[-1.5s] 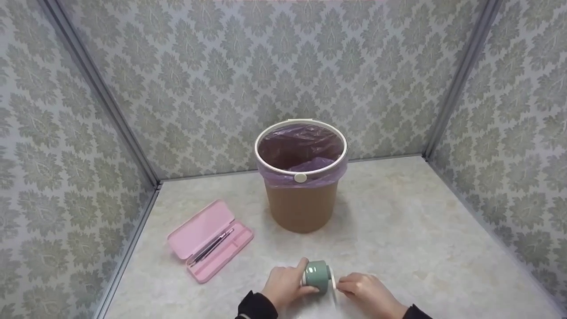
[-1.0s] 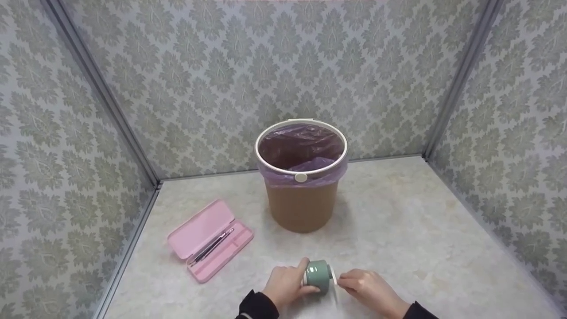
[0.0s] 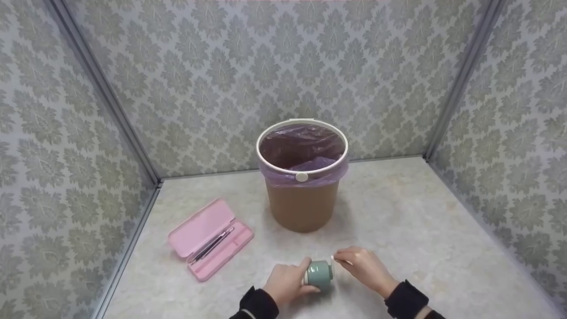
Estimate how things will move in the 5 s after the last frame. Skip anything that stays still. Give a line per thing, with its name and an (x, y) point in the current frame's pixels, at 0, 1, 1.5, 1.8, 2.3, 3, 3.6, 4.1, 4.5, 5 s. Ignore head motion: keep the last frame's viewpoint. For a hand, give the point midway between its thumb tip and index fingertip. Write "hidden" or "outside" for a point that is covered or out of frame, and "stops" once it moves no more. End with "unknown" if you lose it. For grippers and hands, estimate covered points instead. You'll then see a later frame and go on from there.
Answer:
right hand: (329, 258) (327, 256) (326, 258) (326, 258) (325, 260) (326, 270) (330, 278) (330, 279) (331, 283) (331, 285)

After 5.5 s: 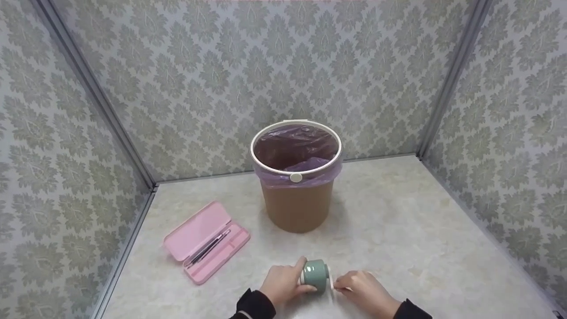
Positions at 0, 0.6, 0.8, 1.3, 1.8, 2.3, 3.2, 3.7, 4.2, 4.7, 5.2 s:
right hand: (330, 287) (331, 287) (331, 287) (331, 283) (332, 280) (329, 261) (325, 254) (325, 254) (326, 257) (325, 264) (328, 271)

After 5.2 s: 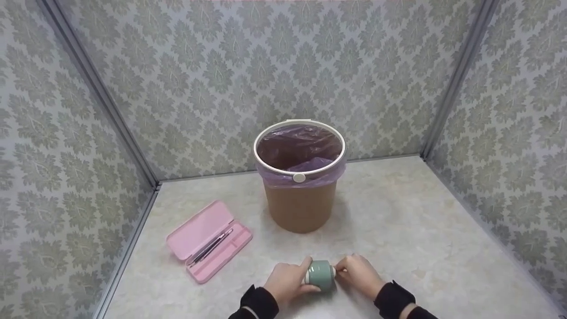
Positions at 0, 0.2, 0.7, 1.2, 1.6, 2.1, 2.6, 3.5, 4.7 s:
right hand: (330, 271) (331, 273) (331, 282) (331, 284) (332, 289) (334, 286) (334, 284) (334, 275) (329, 254)

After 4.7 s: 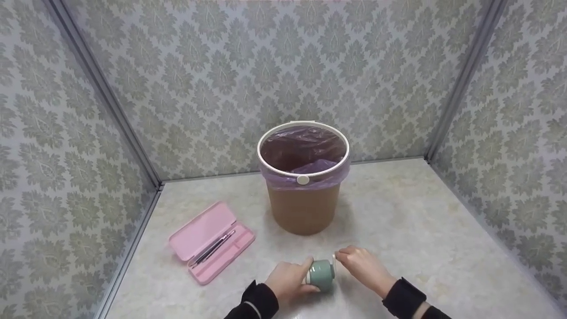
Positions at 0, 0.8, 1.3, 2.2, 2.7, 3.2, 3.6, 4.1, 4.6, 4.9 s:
right hand: (332, 257) (330, 261) (334, 272) (335, 284) (333, 286) (331, 285) (331, 276) (329, 267) (329, 261) (328, 260)

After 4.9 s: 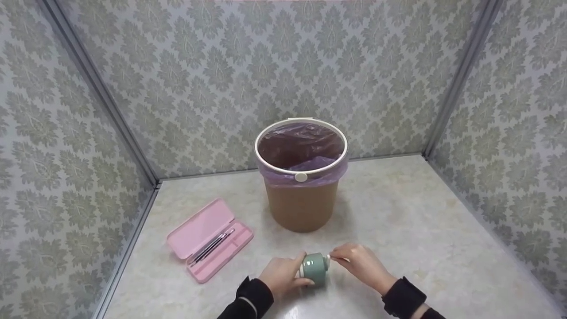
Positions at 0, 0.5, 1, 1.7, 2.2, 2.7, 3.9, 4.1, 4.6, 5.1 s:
right hand: (326, 257) (325, 255) (322, 249) (324, 251) (324, 259) (327, 270) (330, 274) (329, 266) (324, 250) (324, 250)

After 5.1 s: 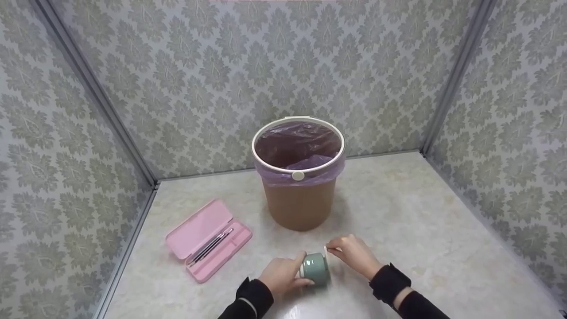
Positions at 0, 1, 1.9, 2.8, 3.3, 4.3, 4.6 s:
right hand: (322, 248) (323, 256) (325, 273) (329, 271) (328, 263) stops

